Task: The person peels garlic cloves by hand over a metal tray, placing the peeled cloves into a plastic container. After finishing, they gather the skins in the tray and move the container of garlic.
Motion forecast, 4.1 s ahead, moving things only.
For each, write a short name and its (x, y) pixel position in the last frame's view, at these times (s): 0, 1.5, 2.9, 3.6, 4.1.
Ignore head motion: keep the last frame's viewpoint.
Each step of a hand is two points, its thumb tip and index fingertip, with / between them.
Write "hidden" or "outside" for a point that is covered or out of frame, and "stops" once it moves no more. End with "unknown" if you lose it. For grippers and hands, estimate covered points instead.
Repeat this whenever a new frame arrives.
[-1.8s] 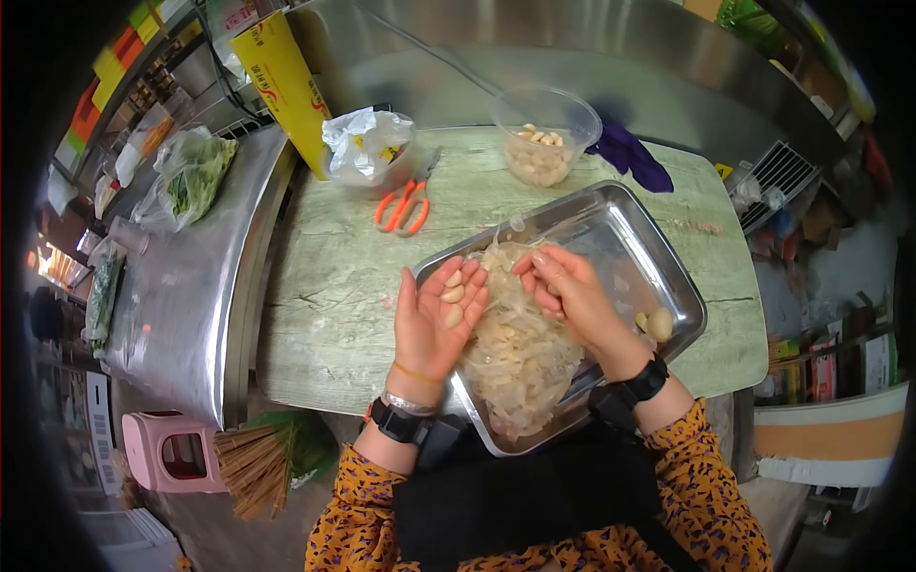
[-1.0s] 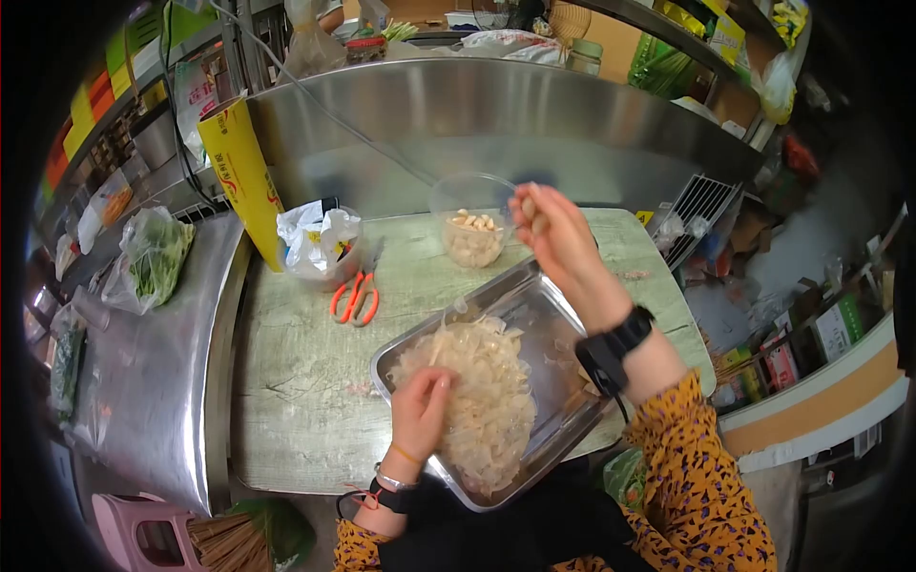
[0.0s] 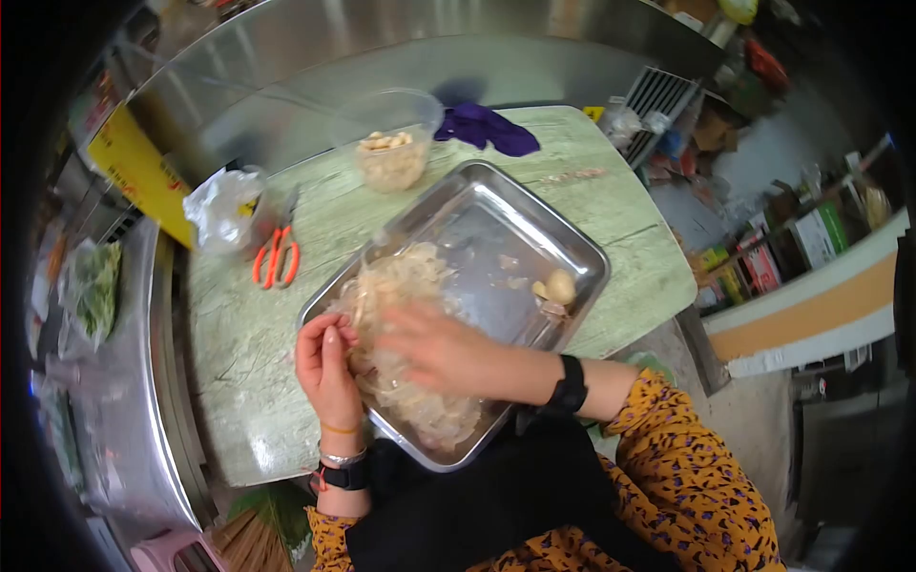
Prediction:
garlic bulb: (561, 287) (368, 310) hidden hidden hidden
left hand: (331, 330)/(336, 319) (382, 324)/(350, 298) (374, 323)/(366, 319) (373, 320)/(367, 316) (369, 324)/(358, 319)
right hand: (409, 370)/(383, 331) (382, 311)/(364, 285) (381, 315)/(389, 300) (389, 309)/(393, 301) (384, 326)/(385, 314)

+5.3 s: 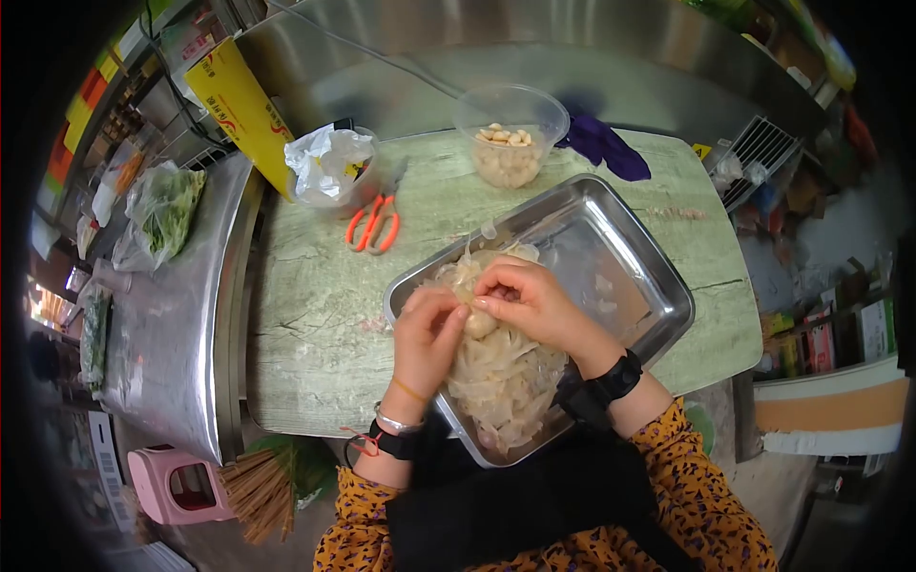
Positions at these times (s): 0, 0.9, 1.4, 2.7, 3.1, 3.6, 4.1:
garlic bulb: (481, 320) (483, 323) (488, 294) (473, 306) (470, 317) (487, 286) (480, 314)
left hand: (464, 313)/(457, 308) (449, 309)/(446, 307) (430, 302)/(432, 272) (448, 304)/(447, 300) (439, 301)/(444, 300) (442, 311)/(433, 283) (466, 321)/(465, 303)
right hand: (481, 308)/(483, 297) (478, 330)/(481, 317) (510, 289)/(506, 272) (465, 326)/(459, 287) (459, 337)/(447, 301) (485, 318)/(465, 255) (468, 337)/(451, 274)

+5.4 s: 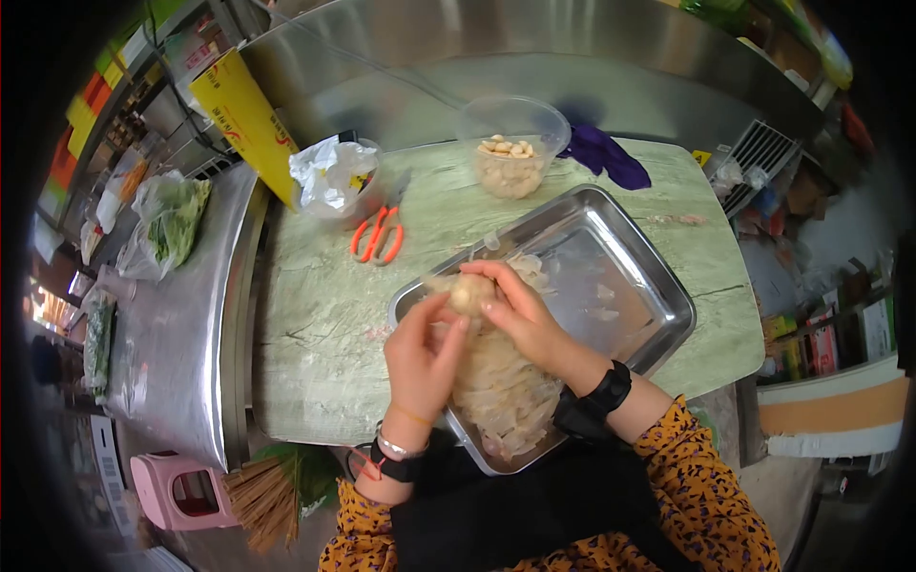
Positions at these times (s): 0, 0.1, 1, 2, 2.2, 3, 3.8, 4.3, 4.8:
garlic bulb: (471, 295) (464, 305) (470, 322) hidden hidden hidden hidden hidden hidden
garlic clove: hidden hidden hidden (458, 316) (459, 317) (473, 318) (471, 339) (468, 315) (473, 314)
left hand: (455, 324)/(444, 299) (457, 325)/(442, 302) (452, 328)/(452, 320) (451, 310)/(461, 306) (451, 308)/(460, 309) (464, 306)/(468, 312) (464, 321)/(479, 329) (449, 314)/(456, 306) (459, 322)/(465, 302)
right hand: (478, 316)/(471, 264) (472, 326)/(462, 275) (473, 348)/(450, 310) (478, 321)/(467, 301) (481, 324)/(473, 308) (490, 326)/(495, 322) (506, 289)/(504, 288) (483, 331)/(478, 312) (480, 315)/(477, 314)

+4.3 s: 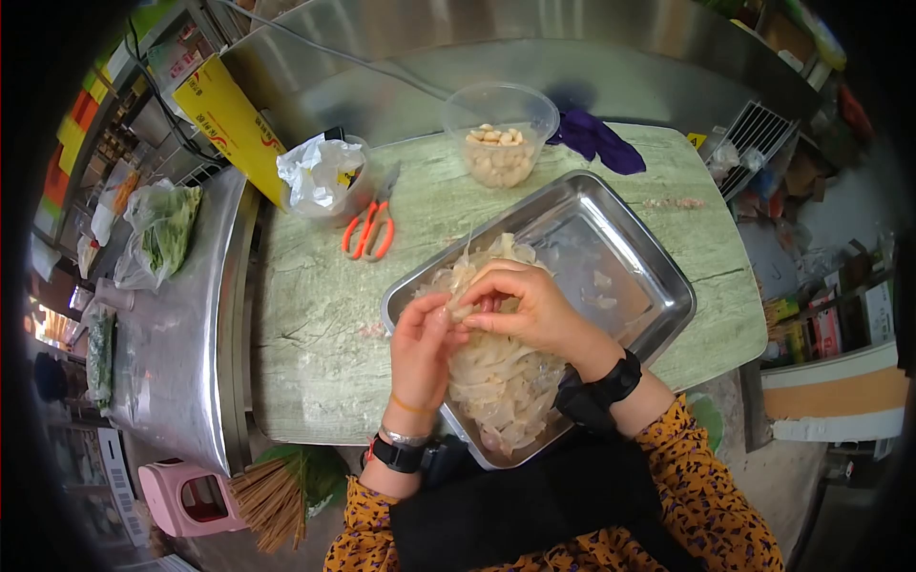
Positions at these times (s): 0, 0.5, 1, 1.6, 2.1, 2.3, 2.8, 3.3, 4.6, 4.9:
left hand: (439, 309)/(447, 300) (450, 316)/(455, 296) (452, 316)/(442, 295) (458, 316)/(448, 307) (462, 325)/(448, 294) (461, 322)/(448, 296) (460, 326)/(457, 301) (453, 324)/(457, 297) (444, 314)/(444, 291) (446, 314)/(443, 292)
right hand: (474, 325)/(468, 305) (470, 309)/(468, 307) (501, 266)/(496, 273) (471, 313)/(475, 298) (470, 302)/(463, 307) (473, 300)/(465, 292) (475, 315)/(469, 303) (475, 319)/(478, 313) (475, 307)/(469, 302) (477, 315)/(472, 305)

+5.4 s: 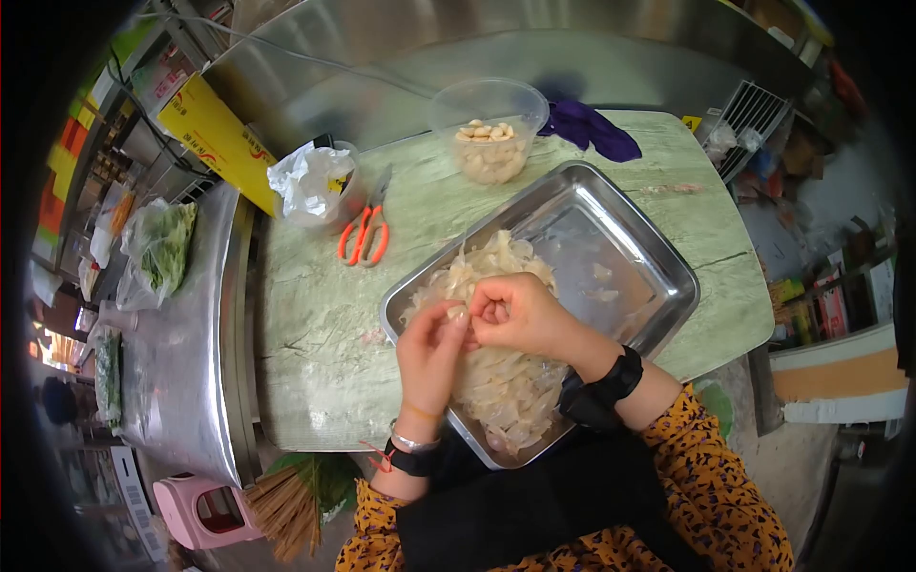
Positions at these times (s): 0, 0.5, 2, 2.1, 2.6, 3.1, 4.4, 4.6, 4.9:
garlic bulb: hidden hidden hidden hidden hidden (485, 334) (465, 297) (472, 297) (480, 296)
left hand: (460, 316)/(462, 300) (446, 323)/(444, 292) (420, 328)/(417, 327) (416, 319)/(416, 317) (464, 352)/(464, 328) (452, 340)/(451, 328) (457, 318)/(453, 288) (459, 319)/(445, 282) (472, 319)/(454, 293)
right hand: (473, 329)/(482, 325) (491, 283)/(494, 279) (500, 251)/(487, 266) (511, 242)/(496, 253) (537, 221)/(523, 236) (522, 234)/(511, 250) (475, 322)/(472, 278) (472, 322)/(470, 279) (479, 319)/(483, 281)

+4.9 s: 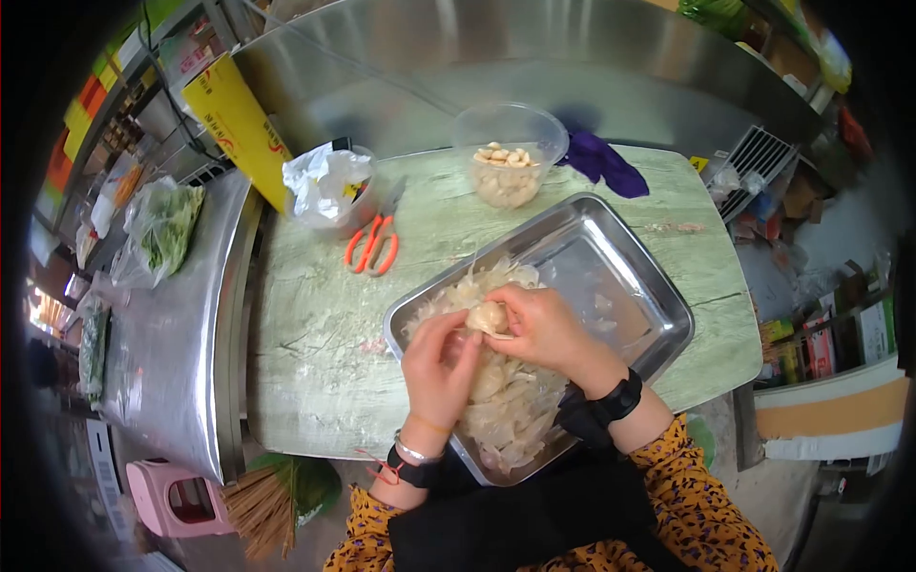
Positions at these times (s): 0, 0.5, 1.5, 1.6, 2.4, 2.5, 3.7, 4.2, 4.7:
garlic bulb: (488, 317) (487, 336) (492, 319) (487, 316) hidden hidden hidden hidden hidden
garlic clove: hidden hidden (423, 324) (427, 320) (481, 337) (481, 336) (431, 320) (461, 326) (460, 324)
left hand: (478, 339)/(464, 312) (465, 347)/(457, 336) (414, 328)/(423, 311) (420, 325)/(425, 310) (473, 347)/(470, 328) (472, 345)/(470, 322) (438, 332)/(432, 318) (461, 343)/(450, 318) (462, 342)/(441, 308)
right hand: (485, 339)/(492, 303) (485, 360)/(481, 326) (486, 339)/(487, 306) (488, 332)/(495, 296) (483, 325)/(485, 333) (481, 324)/(484, 332) (498, 316)/(512, 311) (472, 346)/(477, 340) (477, 343)/(482, 333)

